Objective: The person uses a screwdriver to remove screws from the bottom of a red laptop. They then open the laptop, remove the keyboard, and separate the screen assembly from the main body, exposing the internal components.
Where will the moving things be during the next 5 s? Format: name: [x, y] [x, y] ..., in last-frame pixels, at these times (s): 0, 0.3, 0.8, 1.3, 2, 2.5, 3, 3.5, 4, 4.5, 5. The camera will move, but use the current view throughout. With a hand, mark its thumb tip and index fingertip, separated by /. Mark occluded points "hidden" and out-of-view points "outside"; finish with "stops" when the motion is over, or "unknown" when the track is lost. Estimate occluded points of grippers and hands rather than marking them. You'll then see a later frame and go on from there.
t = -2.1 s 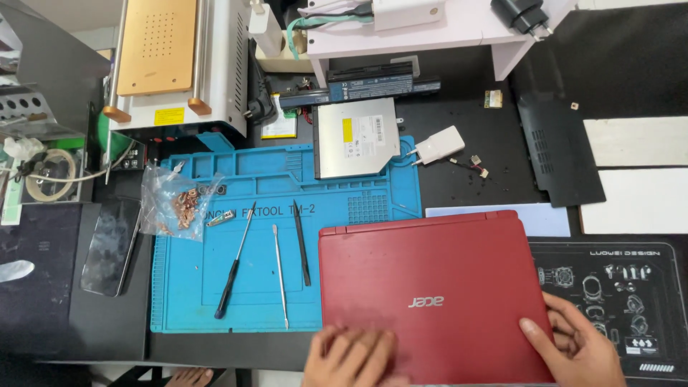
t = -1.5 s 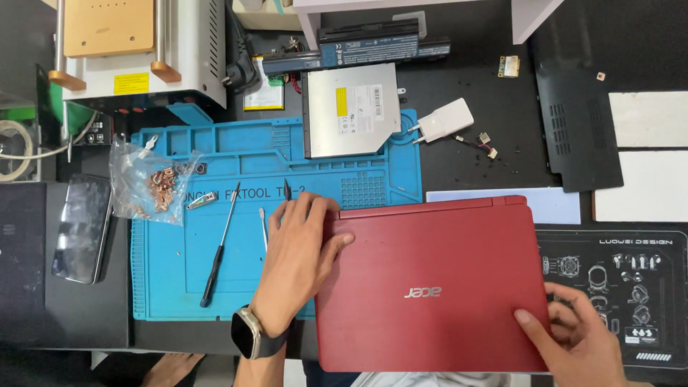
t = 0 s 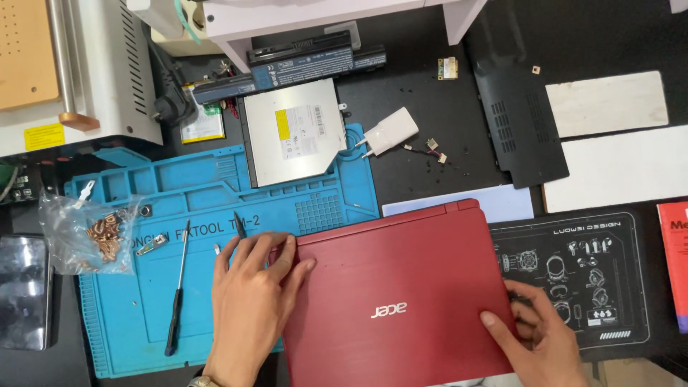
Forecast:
red Acer laptop: [393, 307] [393, 312] [404, 312] [408, 308] [393, 303] [384, 297] [392, 310] [463, 359] [463, 379] [465, 386] [465, 376]
left hand: [308, 262]/[292, 244] [278, 272]/[277, 238] [268, 294]/[278, 245] [259, 292]/[287, 242] [261, 306]/[271, 259] [294, 316]/[268, 277] [298, 316]/[258, 291] outside/[267, 345] outside outside outside
right hand: [489, 312]/[506, 289] [518, 314]/[522, 276] [559, 294]/[546, 256] [570, 289]/[543, 251] [506, 294]/[509, 255] [479, 284]/[491, 257] [477, 281]/[489, 257] [551, 310]/[581, 325] [577, 327]/[598, 335] [575, 329]/[599, 340] [563, 336]/[599, 345]

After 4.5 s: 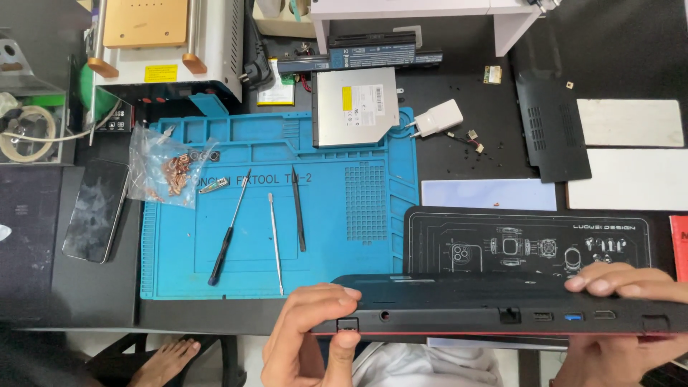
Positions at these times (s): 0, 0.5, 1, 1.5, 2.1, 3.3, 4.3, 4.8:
red Acer laptop: [499, 307] [498, 304] [499, 305] [503, 312] [504, 300] [441, 306] [484, 297] [490, 299]
left hand: [359, 322]/[344, 300] [362, 329]/[350, 305] [363, 327]/[346, 298] [366, 330]/[351, 307] [354, 309]/[351, 320] [261, 290]/[279, 287] [349, 310]/[326, 288] [353, 311]/[331, 291]
right hand: [594, 283]/[614, 296] [582, 295]/[613, 305] [601, 302]/[618, 305] [599, 293]/[613, 308] [601, 297]/[615, 298] [643, 322]/[643, 288] [638, 315]/[635, 297] [641, 317]/[639, 300]

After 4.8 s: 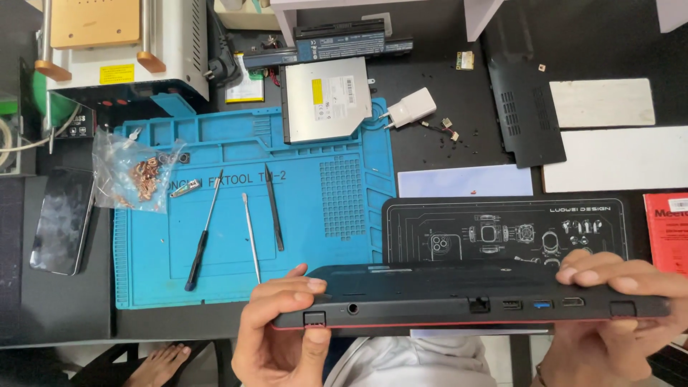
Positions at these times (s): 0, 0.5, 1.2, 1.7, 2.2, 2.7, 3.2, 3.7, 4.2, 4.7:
red Acer laptop: [464, 297] [452, 250] [405, 250] [407, 248] [406, 245] [408, 248] [407, 248] [413, 249] [416, 244] [407, 240]
left hand: [325, 318]/[302, 298] [325, 274]/[305, 245] [315, 231]/[296, 207] [325, 221]/[301, 207] [330, 219]/[303, 203] [328, 239]/[301, 218] [322, 259]/[298, 234] [294, 279]/[300, 250] [308, 258]/[296, 233] [287, 182]/[283, 166]
right hand: [611, 306]/[609, 289] [580, 263]/[580, 232] [503, 211]/[507, 189] [489, 212]/[507, 191] [489, 220]/[506, 198] [504, 226]/[513, 210] [509, 227]/[515, 214] [537, 239]/[532, 210] [542, 249]/[541, 217] [547, 181]/[547, 164]

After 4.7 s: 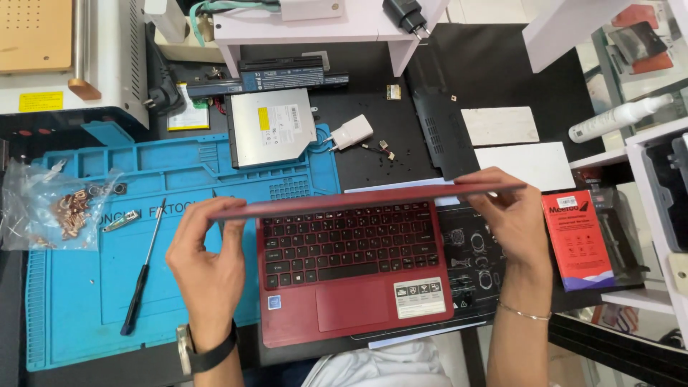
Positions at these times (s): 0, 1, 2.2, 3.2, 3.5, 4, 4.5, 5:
red Acer laptop: [357, 258] [345, 212] [355, 235] [358, 263] stops
left hand: [239, 216]/[234, 202] [254, 189]/[244, 176] [255, 210]/[246, 209] [251, 232]/[249, 213] stops
right hand: [463, 194]/[461, 181] [433, 164]/[432, 155] [468, 171]/[436, 168] [427, 204]/[428, 192] stops

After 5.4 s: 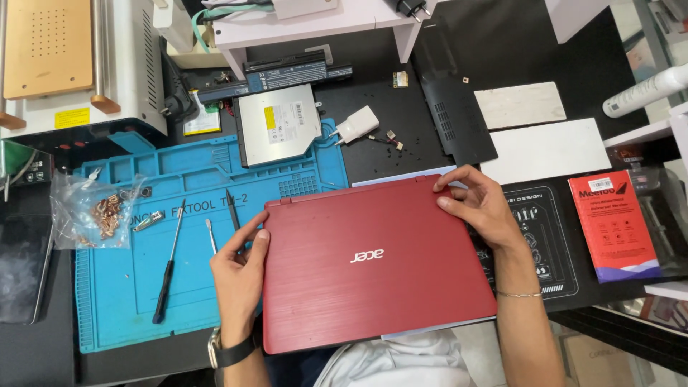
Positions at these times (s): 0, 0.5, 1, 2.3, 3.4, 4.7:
red Acer laptop: [370, 261] [373, 251] [370, 247] [586, 159] [575, 183] [560, 148]
left hand: [266, 233]/[263, 214] [282, 249]/[269, 240] [292, 251]/[267, 234] [516, 169]/[490, 147] [455, 174]/[455, 158] [426, 227]/[432, 221]
right hand: [441, 203]/[441, 187] [439, 221]/[455, 192] [448, 224]/[460, 198] [589, 232]/[584, 221] [623, 258]/[608, 240] [581, 214]/[578, 207]

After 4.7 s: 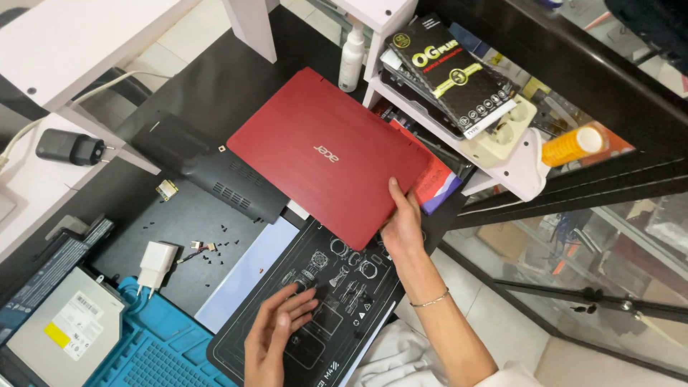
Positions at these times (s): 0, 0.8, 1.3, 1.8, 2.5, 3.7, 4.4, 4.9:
red Acer laptop: [328, 156] [311, 132] [311, 132] [311, 132] [311, 132] [311, 132] hidden hidden
left hand: [283, 308]/[293, 285] [303, 303]/[308, 291] [298, 302]/[302, 288] [297, 284]/[300, 275] [305, 271]/[308, 259] [366, 234]/[373, 212] [446, 328]/[441, 264] outside/[131, 363]
right hand: [393, 181]/[394, 167] [385, 232]/[380, 223] [346, 266]/[349, 244] [355, 260]/[359, 238] [367, 245]/[370, 220] [488, 259]/[481, 239] outside outside

